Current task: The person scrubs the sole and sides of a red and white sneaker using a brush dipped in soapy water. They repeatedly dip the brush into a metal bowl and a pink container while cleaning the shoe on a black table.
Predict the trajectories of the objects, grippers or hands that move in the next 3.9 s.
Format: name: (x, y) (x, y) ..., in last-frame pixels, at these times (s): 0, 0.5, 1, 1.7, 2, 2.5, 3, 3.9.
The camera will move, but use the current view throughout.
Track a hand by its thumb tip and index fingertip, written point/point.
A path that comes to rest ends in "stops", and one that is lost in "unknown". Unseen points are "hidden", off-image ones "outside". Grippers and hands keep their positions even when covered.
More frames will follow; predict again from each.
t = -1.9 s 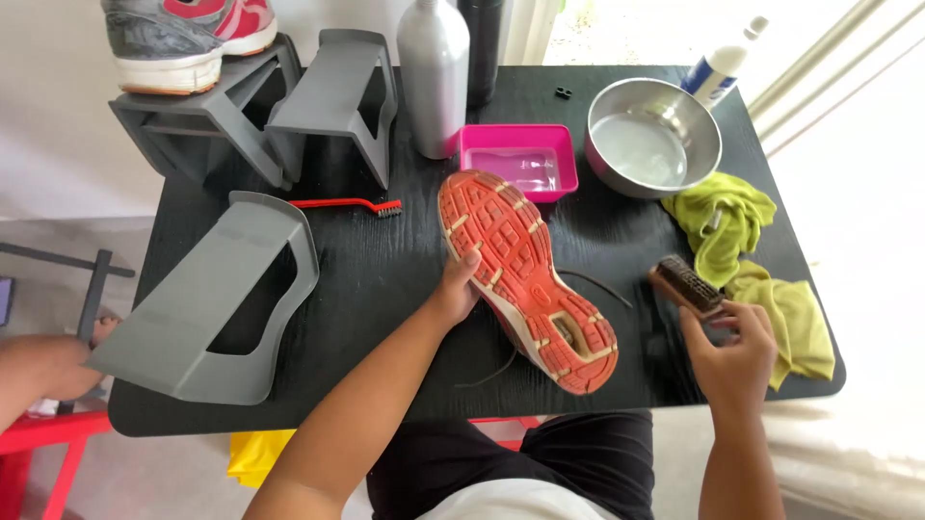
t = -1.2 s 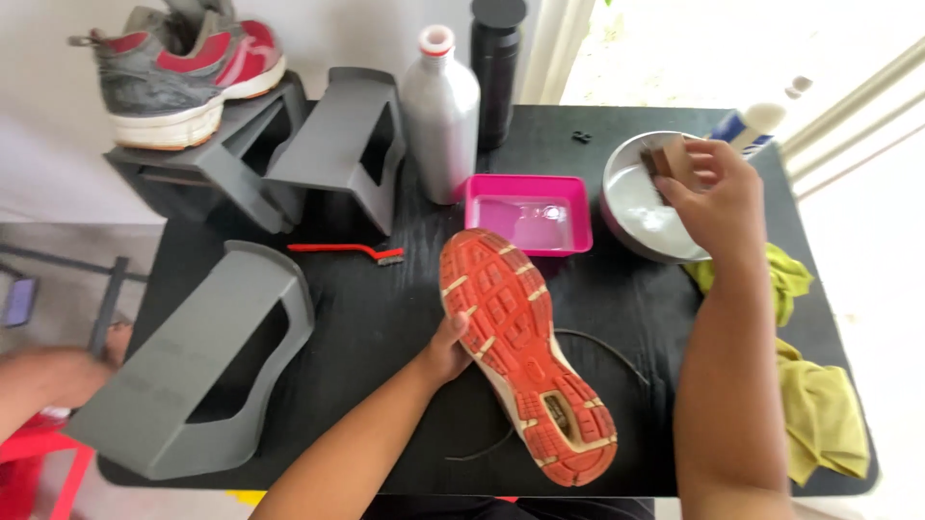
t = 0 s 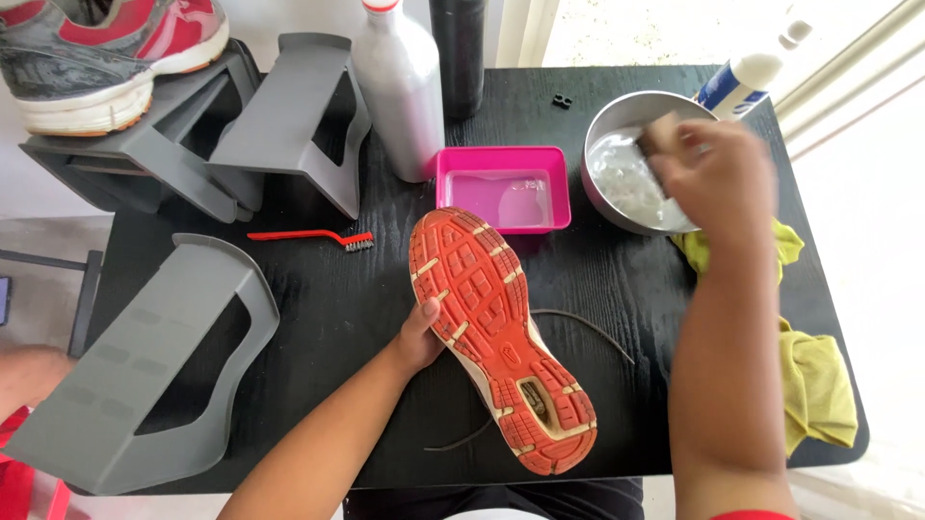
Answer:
wooden scrub brush: (663, 143) (664, 144) (659, 146) (650, 154) (679, 133) (672, 143) (665, 148) (697, 127)
right hand: (653, 159)/(665, 132) (655, 162)/(672, 136) (653, 163)/(665, 140) (647, 172)/(660, 144) (677, 146)/(694, 108) (669, 171)/(679, 128) (660, 171)/(661, 130) (699, 136)/(715, 99)

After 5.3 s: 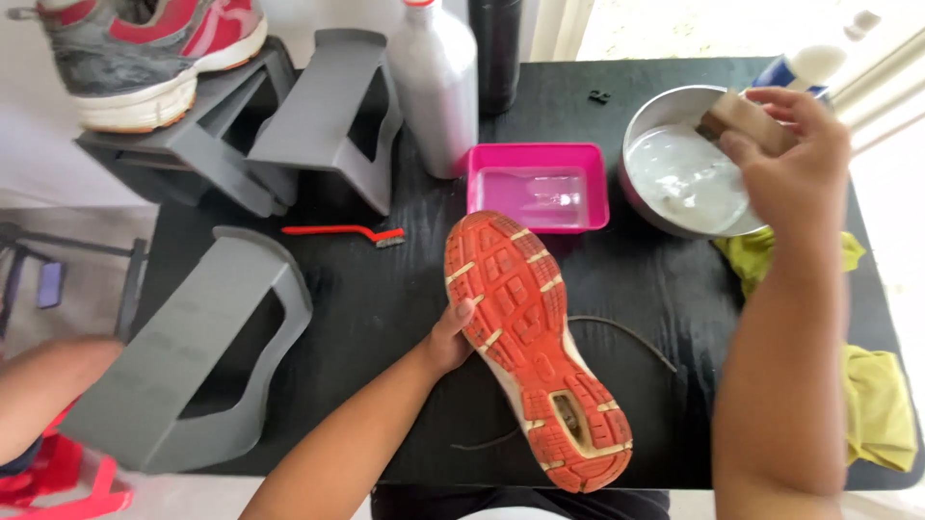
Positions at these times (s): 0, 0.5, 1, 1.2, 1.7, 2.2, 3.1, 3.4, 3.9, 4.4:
red and white sneaker with orange sole: (533, 348) (530, 351) (531, 372) (533, 370) (537, 371) (533, 370) (531, 374) (533, 377) (538, 383) (541, 381)
wooden scrub brush: (740, 126) (721, 122) (538, 188) (535, 190) (552, 163) (536, 183) (574, 140) (714, 100) (804, 113) (813, 152)
left hand: (471, 301)/(510, 264) (467, 304)/(508, 268) (489, 318)/(529, 283) (487, 317)/(526, 286) (478, 309)/(517, 280) (490, 315)/(532, 283) (491, 324)/(540, 297) (491, 320)/(539, 291) (487, 322)/(546, 295) (504, 319)/(545, 303)
right hand: (729, 139)/(743, 101) (709, 132)/(724, 104) (536, 207)/(529, 182) (542, 207)/(535, 181) (558, 185)/(551, 152) (539, 203)/(533, 174) (577, 155)/(605, 93) (714, 110)/(737, 87) (797, 132)/(844, 96) (813, 188)/(830, 168)

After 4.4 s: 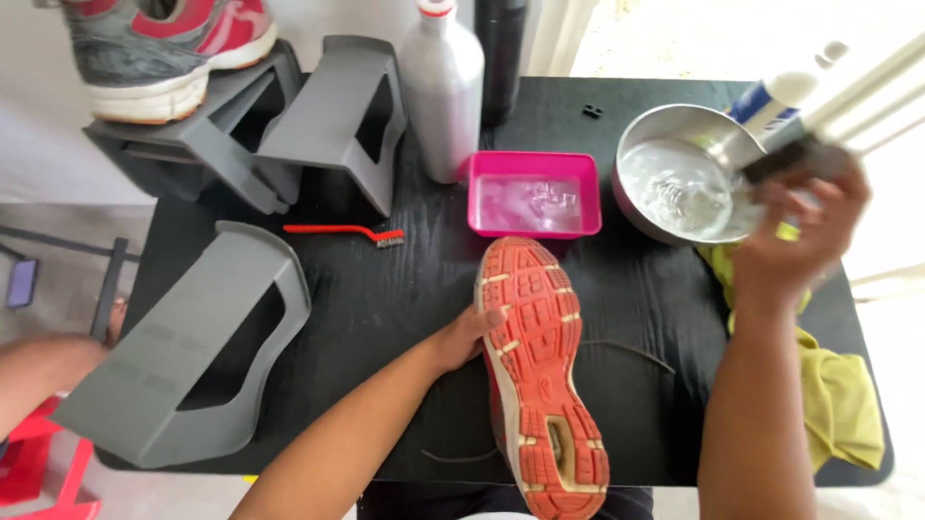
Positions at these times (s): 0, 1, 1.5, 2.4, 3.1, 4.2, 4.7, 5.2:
red and white sneaker with orange sole: (539, 376) (540, 364) (536, 362) (547, 399) (553, 394) (560, 376) (559, 372) (566, 368)
wooden scrub brush: (791, 165) (789, 182) (768, 187) (787, 187) (778, 194) hidden (708, 335) (630, 397)
left hand: (505, 314)/(543, 302) (496, 351)/(531, 291) (556, 480)/(488, 340) (572, 495)/(539, 380) (556, 512)/(540, 398) (598, 475)/(546, 392) (612, 458)/(552, 405) (601, 435)/(572, 393)
right hand: (790, 198)/(806, 179) (777, 198)/(808, 177) (758, 200)/(802, 186) (779, 209)/(817, 200) (769, 213)/(788, 195) unknown

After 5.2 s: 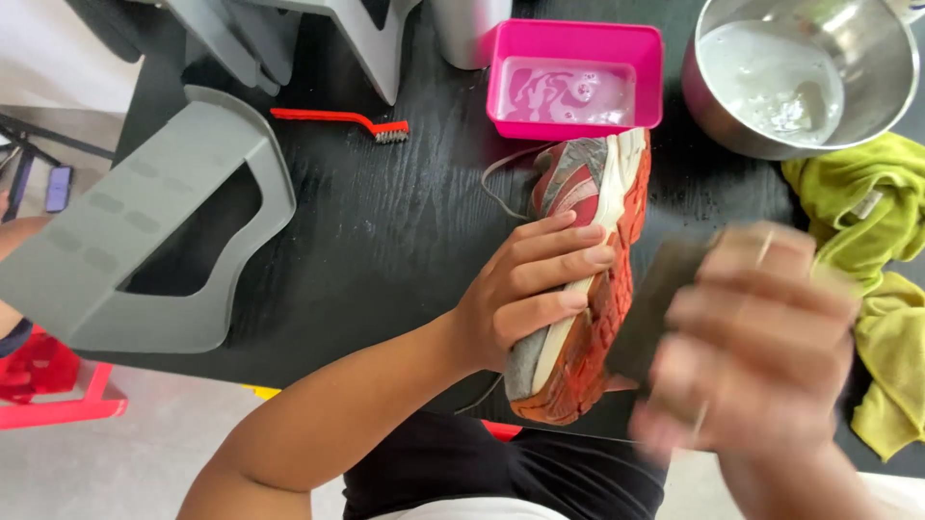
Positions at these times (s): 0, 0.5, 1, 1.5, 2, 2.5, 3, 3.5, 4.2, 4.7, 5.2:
red and white sneaker with orange sole: (581, 274) (579, 270) (581, 276) (585, 274) (596, 294) (585, 293) (582, 302) (585, 270) stops
wooden scrub brush: (668, 311) (632, 274) (624, 322) (646, 289) (702, 240) (696, 214) (680, 214) (739, 272) (625, 324) (668, 279) (633, 295)
left hand: (616, 368)/(584, 303) (592, 339)/(577, 300) (568, 319)/(571, 304) (595, 345)/(566, 305) (658, 407)/(608, 354) (627, 410)/(584, 352) (592, 391)/(588, 373) (632, 400)/(592, 299) (586, 323)/(590, 294) (614, 366)/(583, 286) (596, 335)/(586, 291)
right hand: (640, 407)/(653, 353) (612, 355)/(617, 308) (609, 408)/(619, 377) (616, 371)/(636, 299) (705, 305)/(721, 220) (700, 257)/(710, 186) (677, 266)/(696, 183) (720, 378)/(748, 270) (610, 413)/(631, 344) (634, 368)/(665, 293) (613, 400)/(636, 336)

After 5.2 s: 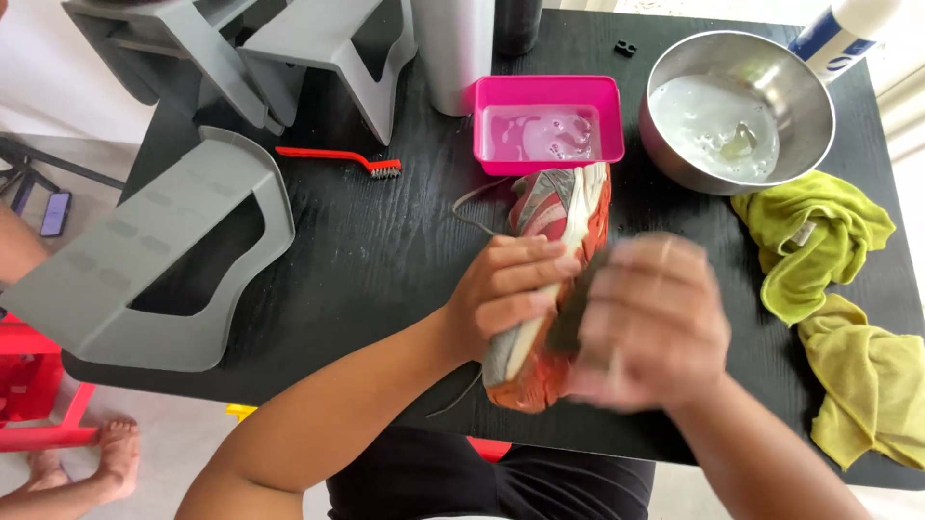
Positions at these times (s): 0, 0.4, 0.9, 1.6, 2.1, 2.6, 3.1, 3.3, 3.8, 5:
wooden scrub brush: (590, 306) (617, 298) (600, 333) (631, 293) (607, 306) (610, 334) (613, 334) (617, 284) (597, 310) (611, 300)
left hand: (562, 344)/(549, 304) (583, 373)/(560, 305) (572, 346)/(563, 310) (587, 369)/(562, 303) (571, 344)/(559, 308) (576, 352)/(561, 307) (587, 369)/(553, 305) (606, 388)/(551, 302) (569, 347)/(556, 307) (580, 351)/(557, 310)
right hand: (576, 401)/(593, 342) (588, 378)/(620, 310) (576, 415)/(593, 348) (589, 387)/(622, 314) (574, 400)/(589, 337) (571, 421)/(584, 374) (582, 419)/(604, 362) (586, 373)/(606, 320) (571, 408)/(587, 346) (593, 384)/(593, 351)

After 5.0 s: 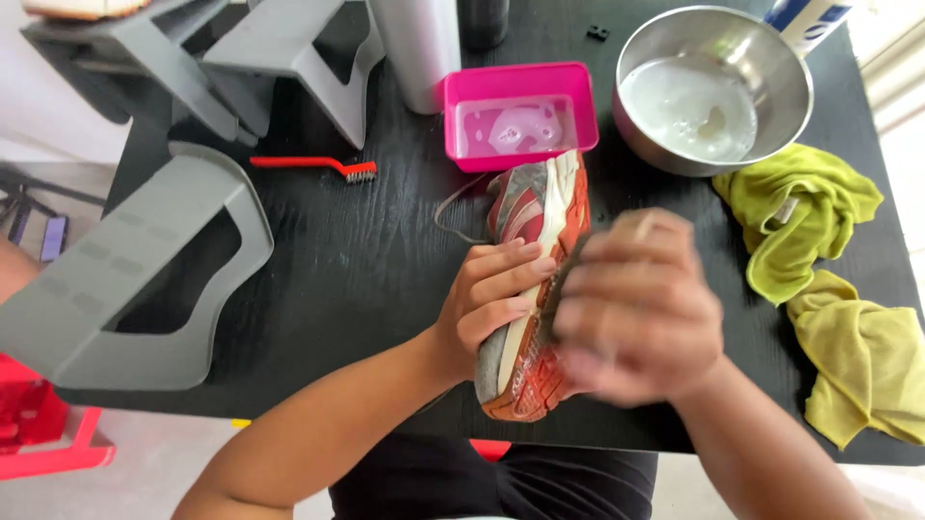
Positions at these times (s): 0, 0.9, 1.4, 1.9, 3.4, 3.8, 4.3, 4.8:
red and white sneaker with orange sole: (532, 283) (522, 274) (480, 291) (480, 288) (498, 279) stops
wooden scrub brush: (578, 292) (580, 327) (539, 325) (535, 266) (562, 271) (552, 293) (547, 278) (556, 340)
left hand: (554, 345)/(527, 305) (541, 348)/(528, 291) (519, 362)/(457, 275) (509, 355)/(486, 275) (542, 349)/(487, 278) (526, 366)/(488, 280) (520, 340)/(487, 273) (519, 378)/(497, 282)
right hand: (564, 378)/(562, 345) (569, 411)/(565, 321) (520, 386)/(530, 303) (509, 343)/(533, 279) (528, 336)/(546, 288) (531, 354)/(543, 322) (522, 349)/(535, 308) (533, 404)/(546, 372)

